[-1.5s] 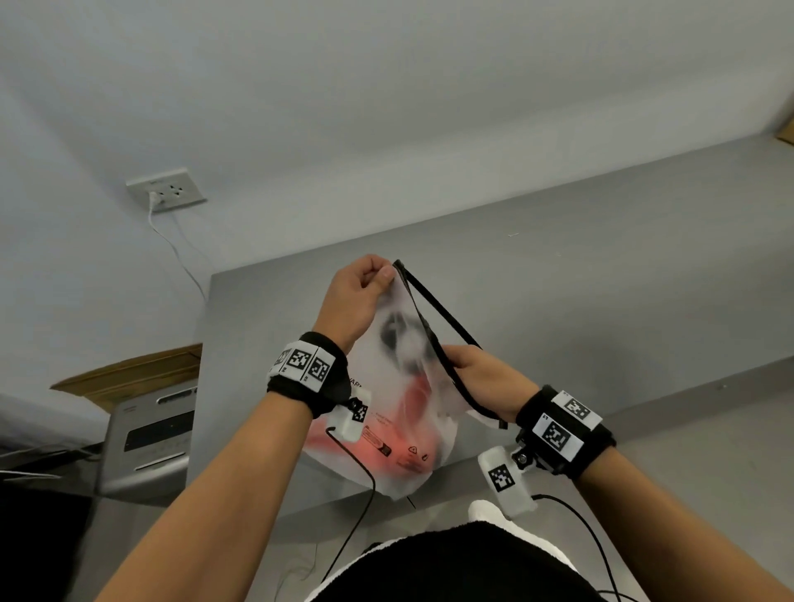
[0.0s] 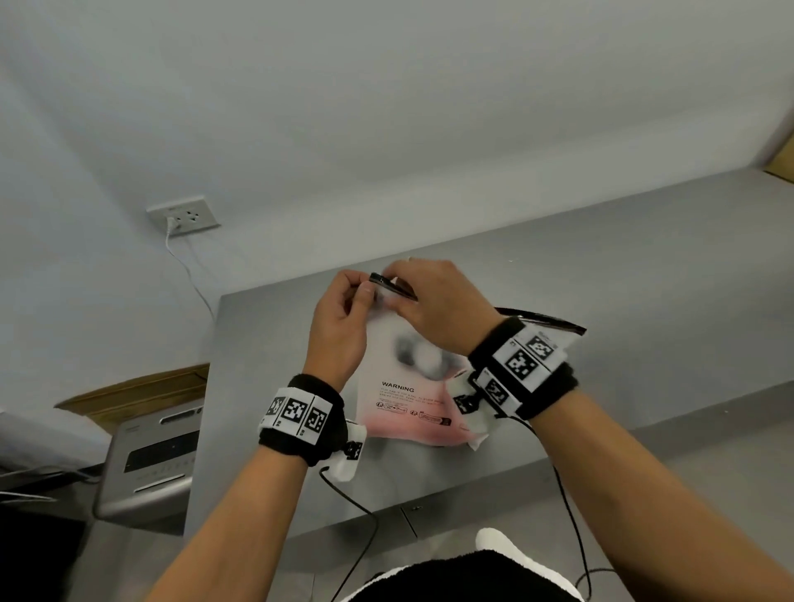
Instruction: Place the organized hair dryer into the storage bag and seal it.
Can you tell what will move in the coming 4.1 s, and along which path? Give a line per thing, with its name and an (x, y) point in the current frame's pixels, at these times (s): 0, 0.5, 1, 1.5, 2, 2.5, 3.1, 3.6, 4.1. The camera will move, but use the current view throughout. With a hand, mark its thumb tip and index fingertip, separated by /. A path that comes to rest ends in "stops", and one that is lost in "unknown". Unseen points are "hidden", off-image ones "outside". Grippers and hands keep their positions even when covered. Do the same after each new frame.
frosted zip bag with pink hair dryer: (422, 366) (419, 367) (417, 371) (420, 367) (412, 358) (426, 357) (415, 379) (405, 397) (415, 409)
left hand: (367, 285)/(376, 289) (369, 290)/(368, 292) (357, 292)/(360, 294) (368, 280)/(380, 284) (333, 272)/(346, 276) (365, 268)/(377, 275) (422, 355)/(405, 317) (392, 436)/(408, 395) (385, 451)/(397, 418)
right hand: (381, 298)/(386, 286) (378, 284)/(377, 287) (386, 291)/(388, 293) (407, 285)/(408, 285) (499, 298)/(500, 304) (448, 323)/(453, 284) (445, 336)/(439, 337) (444, 374)/(450, 382) (529, 520)/(545, 540)

